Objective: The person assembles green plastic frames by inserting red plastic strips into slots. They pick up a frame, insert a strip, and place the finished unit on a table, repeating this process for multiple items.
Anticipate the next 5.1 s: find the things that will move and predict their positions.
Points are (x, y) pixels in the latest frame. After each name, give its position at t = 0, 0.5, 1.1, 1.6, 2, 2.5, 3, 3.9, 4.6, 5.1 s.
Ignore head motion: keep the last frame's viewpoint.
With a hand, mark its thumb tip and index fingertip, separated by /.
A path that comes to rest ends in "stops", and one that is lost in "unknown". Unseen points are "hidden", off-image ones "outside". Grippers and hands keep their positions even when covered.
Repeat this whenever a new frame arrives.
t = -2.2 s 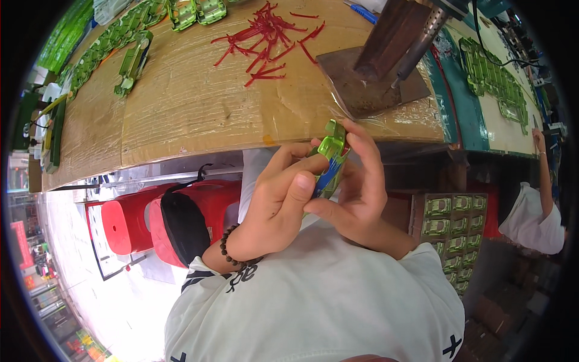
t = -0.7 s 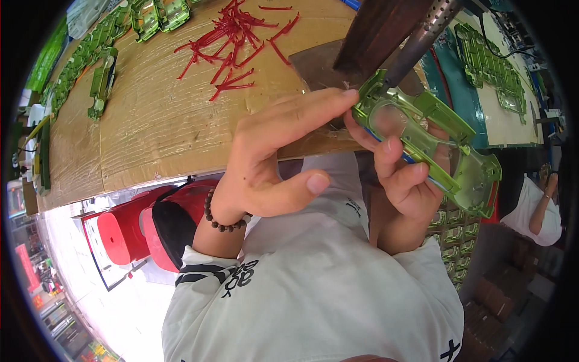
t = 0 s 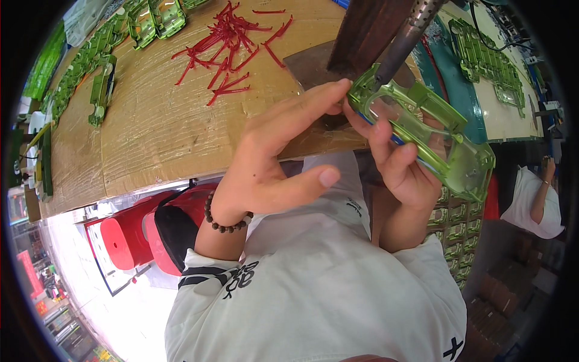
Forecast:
green toy car shell: (419, 132) (425, 140) (428, 141) (416, 140) (464, 153) (483, 99) (480, 102) (509, 105) (518, 117) (518, 117)
green toy car shell: (102, 90) (102, 90) (102, 90) (102, 90) (102, 90) (102, 90) (102, 90) (102, 90) (110, 77) (133, 80)
left hand: (333, 175)/(338, 88) (337, 168)/(359, 75) (338, 168)/(361, 74) (331, 167)/(336, 66) (250, 142)/(225, 54) (254, 137)/(229, 59) (253, 135)/(234, 61) (253, 122)/(237, 60) (116, 88)/(105, 81) (147, 93)/(128, 101)
right hand: (422, 100)/(368, 85) (438, 106)/(388, 80) (441, 104)/(386, 79) (432, 108)/(381, 87) (489, 139)/(457, 109) (484, 79)/(488, 92) (507, 117)/(506, 112) (512, 110)/(515, 109) (281, 182)/(271, 168) (247, 87)/(241, 73)

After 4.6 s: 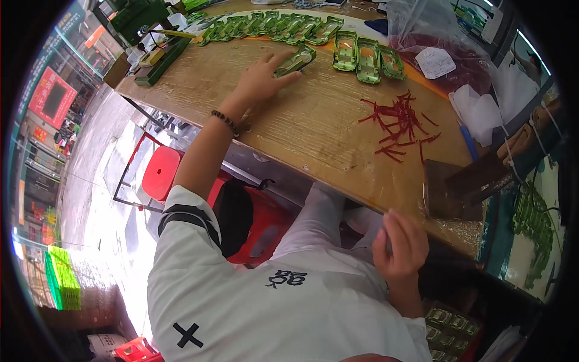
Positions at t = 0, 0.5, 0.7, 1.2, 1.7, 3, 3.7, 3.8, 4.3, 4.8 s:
green toy car shell: (295, 62) (317, 84) (312, 82) (355, 118) (361, 130) (365, 150) (411, 241) (412, 240) (457, 257) (469, 242)
left hand: (295, 74)/(286, 59) (320, 101)/(298, 92) (320, 99)/(295, 96) (371, 136)/(351, 117) (374, 157)/(352, 126) (372, 187)/(358, 139) (385, 271)/(385, 222) (386, 268)/(387, 219) (417, 224)/(425, 177) (427, 194)/(446, 191)
right hand: (385, 229)/(389, 217) (396, 158)/(395, 147) (390, 158)/(389, 155) (396, 159)/(396, 158) (400, 147)/(400, 141) (387, 170)/(400, 140) (375, 264)/(436, 249) (378, 262)/(438, 247) (470, 241)/(459, 224) (473, 220)/(452, 200)

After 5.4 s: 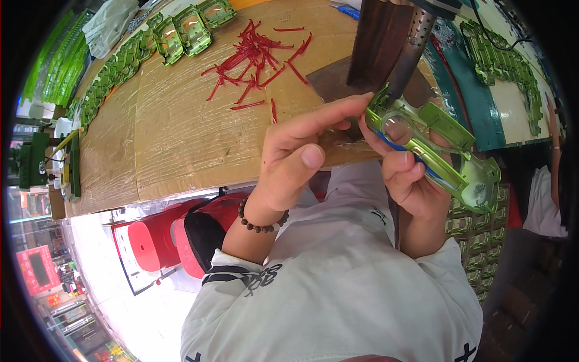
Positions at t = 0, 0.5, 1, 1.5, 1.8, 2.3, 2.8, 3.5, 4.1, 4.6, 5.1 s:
green toy car shell: (432, 149) (432, 151) (434, 152) (436, 151) (437, 152) (448, 155) (517, 101) hidden hidden hidden hidden
green toy car shell: hidden hidden hidden hidden hidden hidden hidden (151, 38) (151, 38) (166, 27) (168, 38)
green toy car shell: hidden hidden hidden hidden hidden hidden hidden (138, 53) (138, 53) (148, 43) (149, 54)
row of green toy car shells: (102, 81) (102, 81) (102, 81) (102, 81) (102, 81) (102, 81) (102, 81) (102, 81) (110, 84) (109, 86) (107, 99)
left hand: (316, 154)/(357, 102) (335, 157)/(359, 99) (347, 157)/(371, 91) (346, 162)/(374, 91) (346, 164)/(375, 93) (300, 145)/(288, 73) (303, 138)/(296, 74) (142, 102)/(141, 95) (93, 103)/(83, 112) (104, 97)/(98, 97) (104, 113)/(99, 111)
right hand: (428, 105)/(369, 99) (424, 105)/(384, 102) (443, 104)/(406, 97) (447, 105)/(407, 93) (447, 106)/(408, 95) (477, 123)/(445, 107) (519, 96)/(525, 98) (510, 163)/(512, 158) (127, 112)/(131, 81) (137, 64)/(153, 45) (142, 79)/(158, 63)

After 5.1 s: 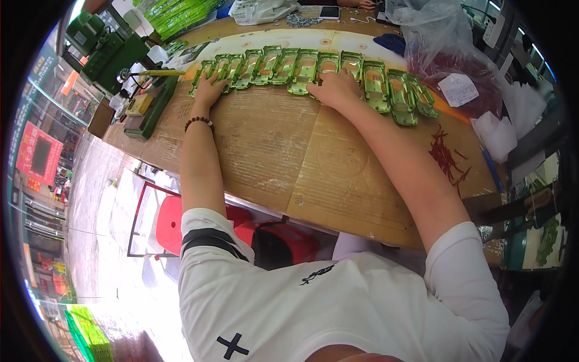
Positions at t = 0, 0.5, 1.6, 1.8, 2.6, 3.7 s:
green toy car shell: (421, 96) (421, 96) (415, 94) (407, 91) (394, 226) (441, 257)
green toy car shell: (350, 71) (360, 119) hidden hidden (390, 163) (390, 163)
green toy car shell: (327, 70) (332, 120) hidden hidden (363, 165) (363, 165)
green toy car shell: (304, 72) (302, 123) (330, 149) stops
row of green toy car shells: (241, 70) (232, 106) (244, 121) stops
red plastic strip: (437, 210) (437, 210) (437, 210) (437, 210) (434, 206) (455, 261)
left hand: (226, 80)/(217, 72) (211, 115)/(206, 104) (409, 83)/(394, 79) (408, 80)/(397, 77) (375, 224)/(381, 180) (421, 260)/(446, 249)
right hand: (308, 87)/(324, 82) (309, 145)/(328, 135) (425, 292)/(430, 285) (437, 282)/(442, 276) (444, 209)/(441, 206) (451, 265)/(463, 253)

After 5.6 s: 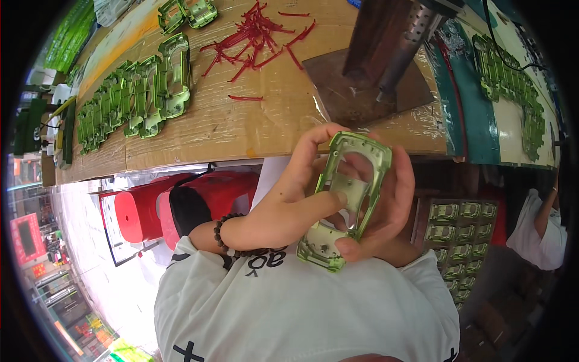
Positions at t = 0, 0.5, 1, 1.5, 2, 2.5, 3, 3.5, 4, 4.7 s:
green toy car shell: (345, 199) (378, 164) (405, 160) (415, 161) (415, 151) (419, 156) (422, 159) (411, 155) (518, 128) hidden
left hand: (337, 194)/(341, 127) (356, 136)/(343, 108) (372, 156)/(343, 95) (379, 190)/(349, 105) (398, 186)/(359, 91) (403, 211)/(366, 90) (406, 216)/(373, 94) (392, 189)/(376, 102) (348, 233)/(388, 172) (203, 91)/(187, 92)
right hand: (336, 247)/(396, 140) (408, 158)/(383, 89) (459, 158)/(388, 88) (484, 165)/(393, 90) (466, 149)/(410, 93) (469, 161)/(424, 90) (467, 168)/(425, 93) (429, 151)/(425, 112) (524, 132)/(529, 127) (276, 170)/(272, 155)

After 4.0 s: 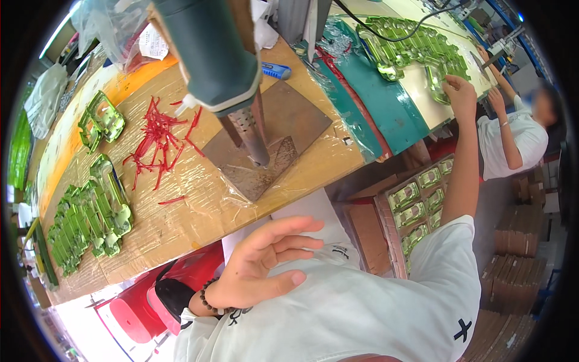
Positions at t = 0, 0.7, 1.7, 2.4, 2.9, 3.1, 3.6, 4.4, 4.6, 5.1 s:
green toy car shell: (112, 193) (117, 192) (186, 266) (203, 255) (214, 266) (215, 264) (219, 264) (226, 257) stops
red plastic strip: (172, 202) (172, 202) (188, 246) (202, 245) (211, 247) (214, 249) (224, 251) (232, 246) (231, 243) (233, 239)
left hand: (299, 280)/(308, 218) (139, 203)/(127, 207) (212, 296)/(207, 292) (237, 288)/(223, 286) (248, 300)/(232, 288) (247, 299)/(234, 288) (250, 300)/(235, 287) (250, 295)/(238, 286) stops
right hand: (445, 84)/(448, 76) (221, 254)/(210, 244) (205, 229)/(177, 227) (216, 252)/(201, 237) (233, 286)/(224, 255) (227, 287)/(226, 263) (240, 280)/(236, 249) (230, 281)/(234, 229) (227, 274)/(234, 227) (230, 270)/(234, 224)

